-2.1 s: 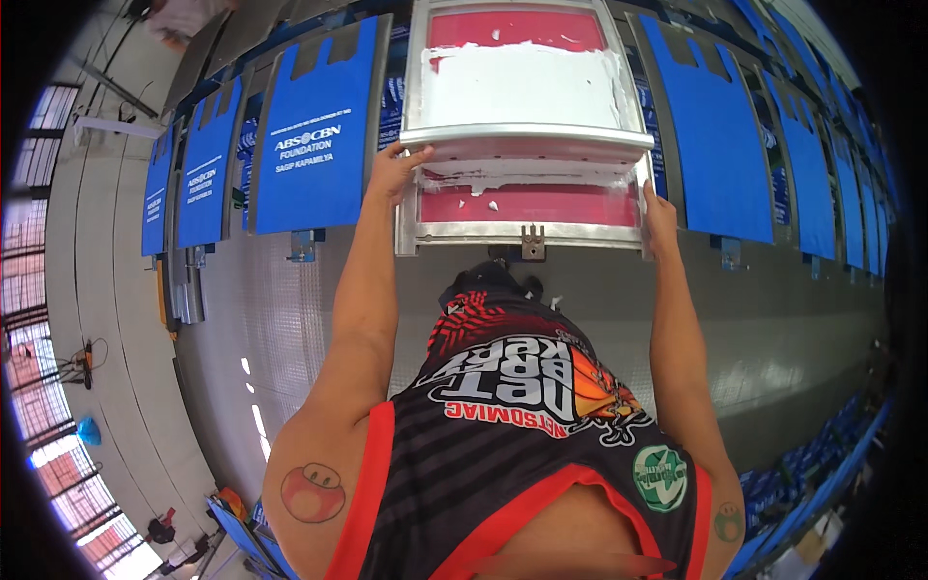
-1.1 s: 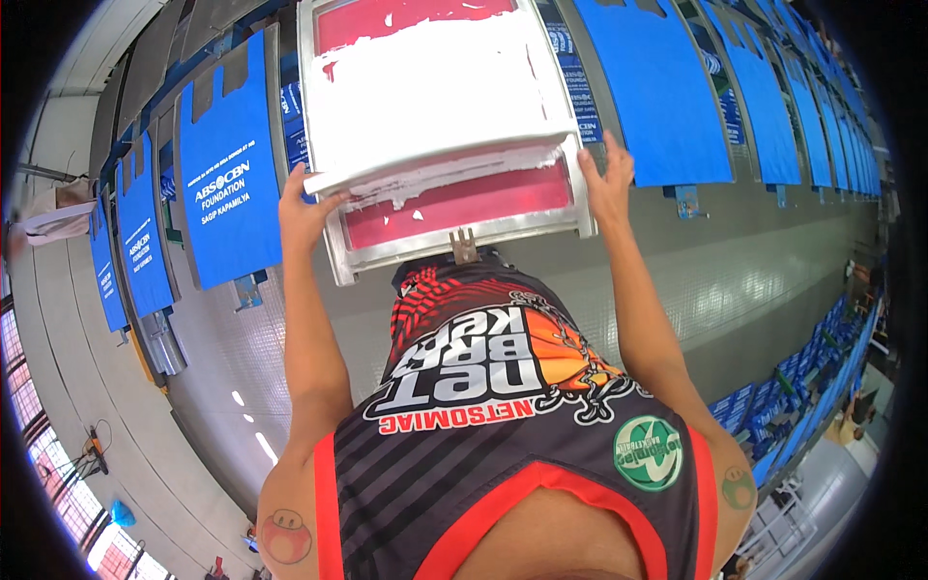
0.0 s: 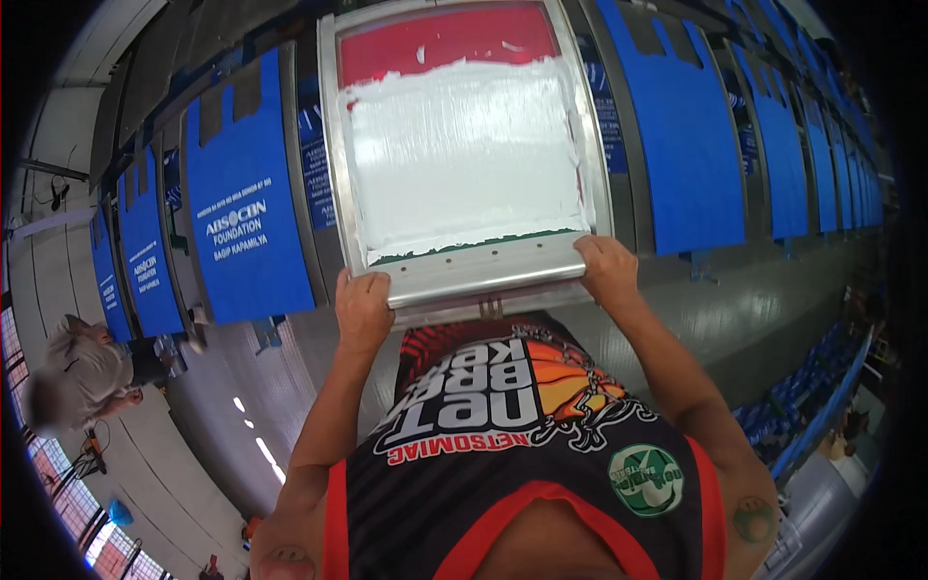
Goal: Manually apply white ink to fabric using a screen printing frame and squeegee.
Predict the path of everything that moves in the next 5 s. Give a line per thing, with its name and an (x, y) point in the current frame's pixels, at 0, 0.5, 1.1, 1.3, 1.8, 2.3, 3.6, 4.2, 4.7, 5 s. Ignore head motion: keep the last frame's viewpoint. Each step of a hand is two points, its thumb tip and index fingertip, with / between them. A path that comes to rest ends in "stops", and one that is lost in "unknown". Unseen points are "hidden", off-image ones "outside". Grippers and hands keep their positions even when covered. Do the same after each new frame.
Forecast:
long aluminum-handled squeegee: (486, 270) (483, 257) (442, 53) (450, 61) (449, 105) (478, 223) (468, 186) (463, 142) (443, 55) (449, 63)
left hand: (376, 275)/(383, 265) (379, 262)/(382, 249) (442, 72)/(440, 47) (443, 70)/(440, 48) (438, 116)/(448, 90) (461, 233)/(471, 210) (375, 207)/(372, 207) (368, 172)/(366, 166) (436, 75)/(434, 47) (440, 71)/(433, 49)
right hand: (589, 237)/(580, 230) (586, 226)/(581, 218) (515, 280)/(528, 268) (484, 324)/(485, 332) (488, 324)/(486, 329) (486, 313)/(483, 316) (565, 170)/(563, 171) (560, 131)/(557, 129) (513, 294)/(529, 306) (487, 320)/(488, 324)

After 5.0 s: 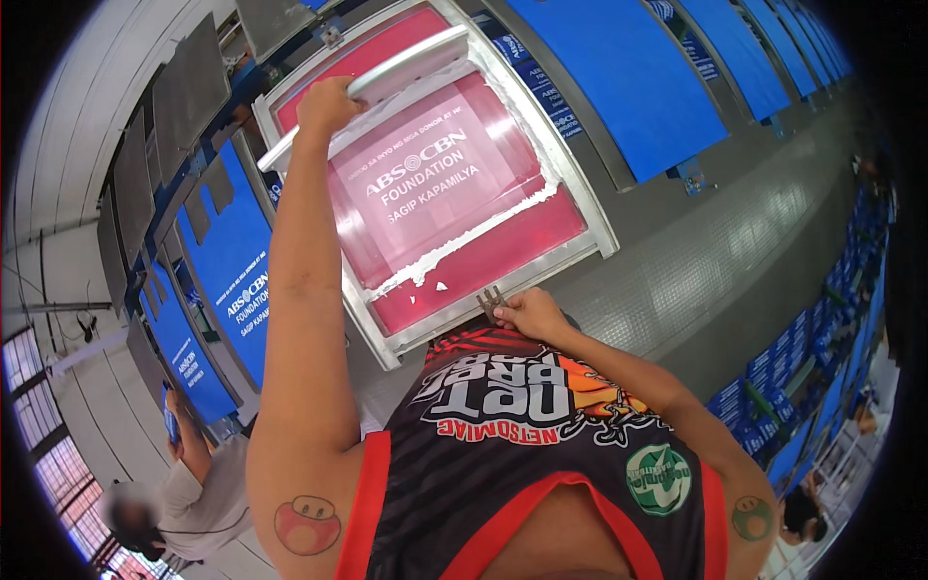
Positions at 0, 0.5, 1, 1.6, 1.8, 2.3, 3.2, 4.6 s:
aluminum screen printing frame with red mesh: (429, 171) (433, 171) (420, 164) (462, 135) (569, 86) (595, 61) (601, 74) (604, 75)
long aluminum-handled squeegee: (371, 93) (375, 107) (442, 231) (470, 206) (591, 134) (643, 94) (646, 107) (604, 31)
left hand: (366, 103)/(352, 87) (371, 120)/(366, 101) (417, 252)/(406, 225) (368, 271)/(338, 243) (495, 170)/(473, 158) (583, 124)/(560, 119) (589, 130)/(558, 122) (526, 45)/(529, 34)
right hand: (496, 310)/(501, 315) (500, 312)/(501, 315) (510, 301)/(522, 305) (636, 170)/(625, 184) (714, 139)/(701, 156) (724, 99)/(713, 115) (684, 193)/(683, 202) (664, 25)/(658, 14)

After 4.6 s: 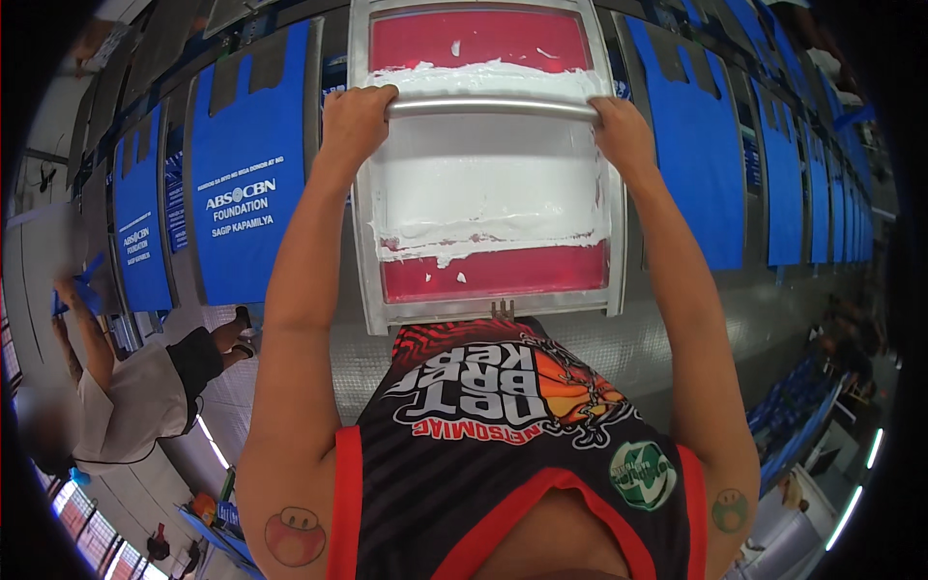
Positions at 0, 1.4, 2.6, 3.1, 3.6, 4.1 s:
aluminum screen printing frame with red mesh: (489, 157) (489, 157) (483, 169) (478, 150) (486, 144) (515, 147)
long aluminum-handled squeegee: (490, 109) (492, 97) (488, 66) (501, 245) (498, 210) (515, 195)
left hand: (381, 109)/(391, 96) (383, 112)/(386, 99) (470, 73)/(472, 50) (469, 251)/(482, 237) (388, 227)/(373, 199) (406, 190)/(388, 167)
right hand: (595, 120)/(593, 105) (594, 107)/(591, 98) (502, 325)/(500, 328) (496, 314)/(495, 319) (631, 228)/(613, 237) (629, 243)/(613, 254)

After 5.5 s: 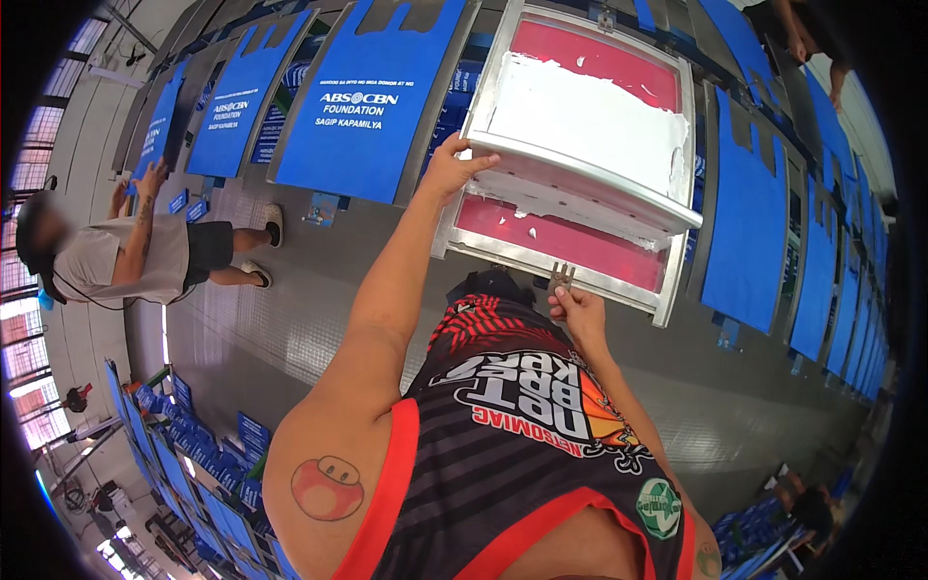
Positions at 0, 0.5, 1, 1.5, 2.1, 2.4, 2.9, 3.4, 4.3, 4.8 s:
aluminum screen printing frame with red mesh: (576, 152) (580, 144) (580, 144) (580, 144) (580, 144) (574, 159) (586, 163) (583, 154) (667, 178) (747, 228)
long aluminum-handled squeegee: (576, 183) (570, 195) (591, 123) (580, 178) (593, 69) (601, 76) (601, 83) (577, 222) (632, 215) (736, 251)
left hand: (497, 159)/(488, 145) (485, 177)/(488, 147) (508, 99)/(513, 90) (486, 159)/(497, 147) (579, 73)/(588, 60) (585, 75)/(593, 60) (586, 84)/(593, 71) (551, 215)/(567, 209) (546, 172)/(544, 154) (699, 221)/(686, 205)
right hand: (558, 287)/(552, 296) (652, 228)/(670, 212) (670, 155)/(668, 148) (662, 210)/(660, 206) (631, 187)/(632, 202) (540, 295)/(533, 303) (550, 295)/(547, 297) (546, 286)/(541, 289) (733, 289)/(713, 293) (782, 304)/(765, 312)

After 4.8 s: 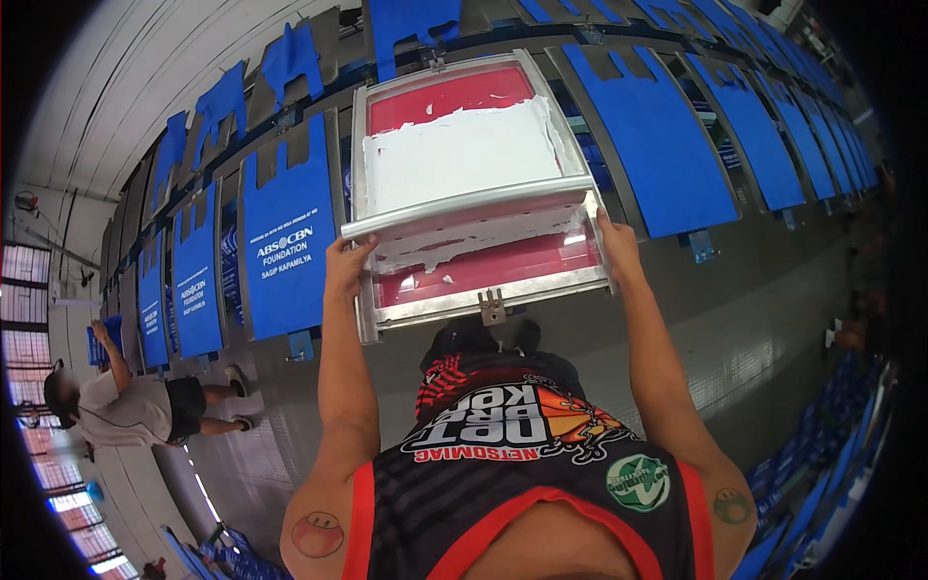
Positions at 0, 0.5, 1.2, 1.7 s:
aluminum screen printing frame with red mesh: (471, 181) (449, 187) (449, 189) (454, 180)
left hand: (375, 236)/(367, 231) (393, 242)/(383, 235) (394, 241)/(383, 234) (386, 245)/(389, 228)
right hand: (599, 209)/(599, 232) (581, 230)/(585, 226) (502, 308)/(503, 318) (563, 209)/(553, 188)

